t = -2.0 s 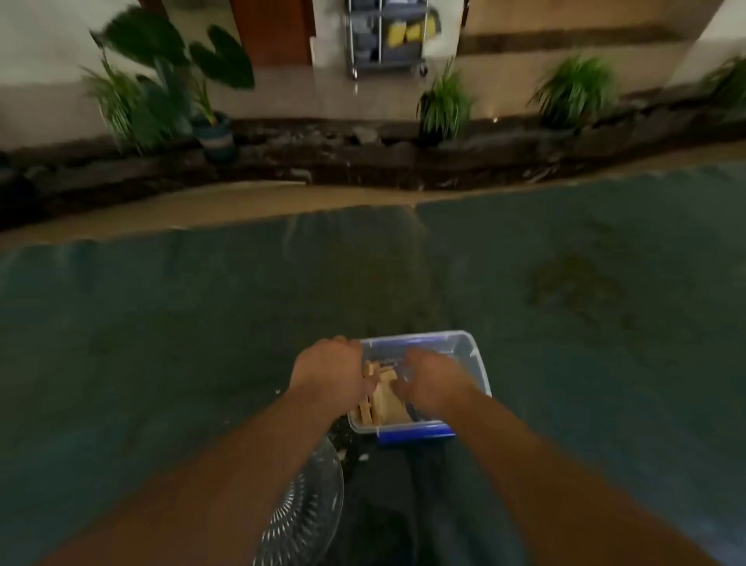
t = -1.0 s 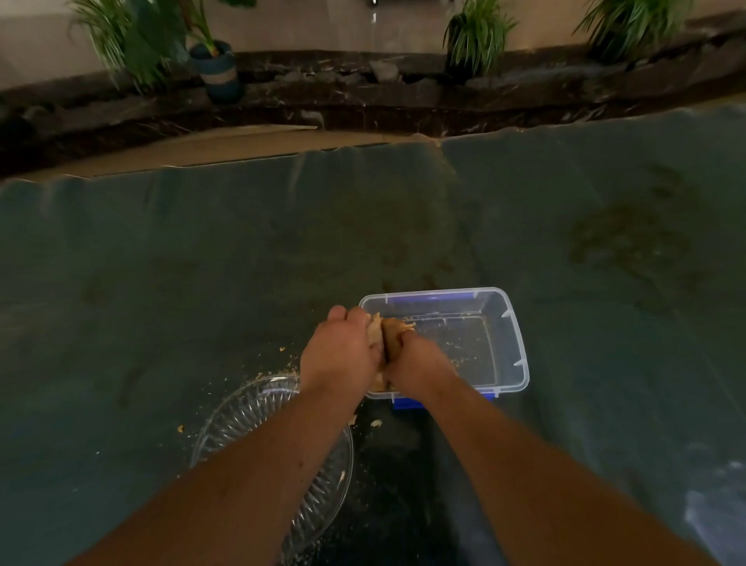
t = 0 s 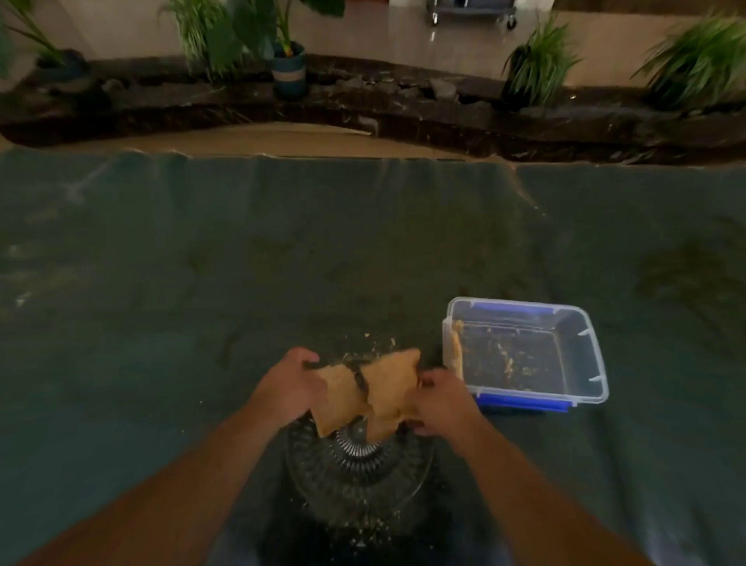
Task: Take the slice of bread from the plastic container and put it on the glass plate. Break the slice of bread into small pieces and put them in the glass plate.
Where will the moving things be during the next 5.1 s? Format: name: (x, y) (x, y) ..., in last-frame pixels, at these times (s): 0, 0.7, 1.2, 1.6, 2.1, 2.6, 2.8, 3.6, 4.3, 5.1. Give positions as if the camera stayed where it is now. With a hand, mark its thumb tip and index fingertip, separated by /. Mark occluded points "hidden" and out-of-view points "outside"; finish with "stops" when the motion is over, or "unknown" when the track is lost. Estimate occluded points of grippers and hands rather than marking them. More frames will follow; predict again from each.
pale torn bread slice: (336, 398) (349, 412) (329, 399) (329, 399) (329, 399) (328, 404) (330, 399) (314, 401) (341, 404) (326, 429)
bread slice with brown crust: (392, 379) (380, 404) (396, 409) stops
square bread slice: (457, 350) (457, 350) (461, 349) (489, 332) (399, 460) (392, 461) stops
left hand: (321, 386)/(316, 363) (353, 423)/(341, 397) (447, 351)/(441, 352) (482, 320)/(450, 317) (392, 453)/(373, 450) (360, 429)/(349, 411) (359, 420)/(346, 392) (377, 401)/(376, 378) (358, 418)/(329, 372) (330, 409)/(322, 390)
right hand: (409, 396)/(408, 386) (375, 410)/(382, 386) (464, 348)/(463, 355) (509, 316)/(506, 318) (420, 449)/(418, 445) (411, 453)/(418, 445) (411, 454)/(420, 428) (406, 447)/(418, 423) (405, 448)/(418, 421) (406, 447)/(419, 417)

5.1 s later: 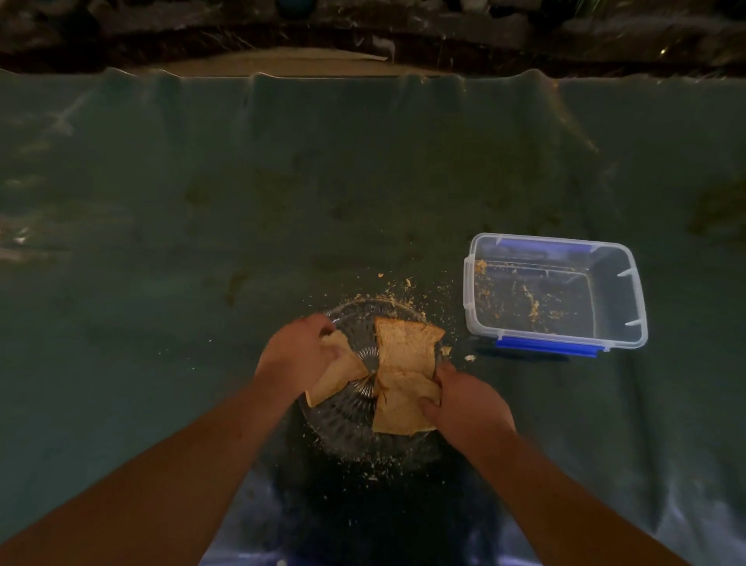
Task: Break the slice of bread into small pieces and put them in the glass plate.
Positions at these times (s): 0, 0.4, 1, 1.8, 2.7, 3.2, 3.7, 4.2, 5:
pale torn bread slice: (336, 369) (338, 385) (340, 367) (337, 353) (337, 353) (337, 353) (346, 352) (337, 345) (330, 333)
bread slice with brown crust: (407, 347) (407, 347) (407, 347) (404, 353) (411, 337) (403, 337) (399, 335) stops
ragged bread slice: hidden hidden (383, 388) hidden (379, 346) (349, 405) stops
square bread slice: (404, 404) (400, 414) (417, 397) (413, 404) (406, 391) (405, 391) (397, 381) (397, 389) (394, 392)
left hand: (341, 351)/(332, 332) (336, 367)/(340, 350) (334, 350)/(341, 329) (393, 395)/(368, 356) (378, 349)/(375, 327) (343, 423)/(334, 415) (345, 356)/(342, 344) (351, 387)/(345, 371) (336, 383)/(340, 379)
right hand: (420, 389)/(434, 360) (414, 415)/(419, 401) (439, 396)/(437, 378) (424, 397)/(427, 361) (428, 385)/(428, 359) (420, 379)/(424, 355) (421, 370)/(417, 347) (419, 378)/(415, 357) (406, 380)/(404, 365)

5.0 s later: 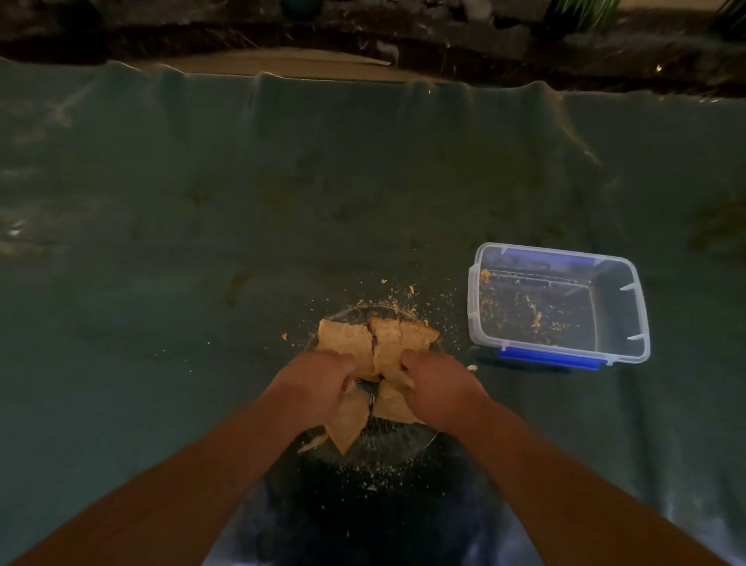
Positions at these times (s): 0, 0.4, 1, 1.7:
ragged bread slice: (347, 418) (361, 402) (358, 405) (356, 438)
square bread slice: (396, 400) (385, 399) (392, 417) (401, 436)
left hand: (337, 390)/(342, 386) (364, 399)/(356, 359) (356, 402)/(348, 378) (364, 403)/(354, 369)
right hand: (409, 389)/(407, 374) (385, 391)/(396, 345) (401, 392)/(395, 371) (390, 394)/(391, 363)

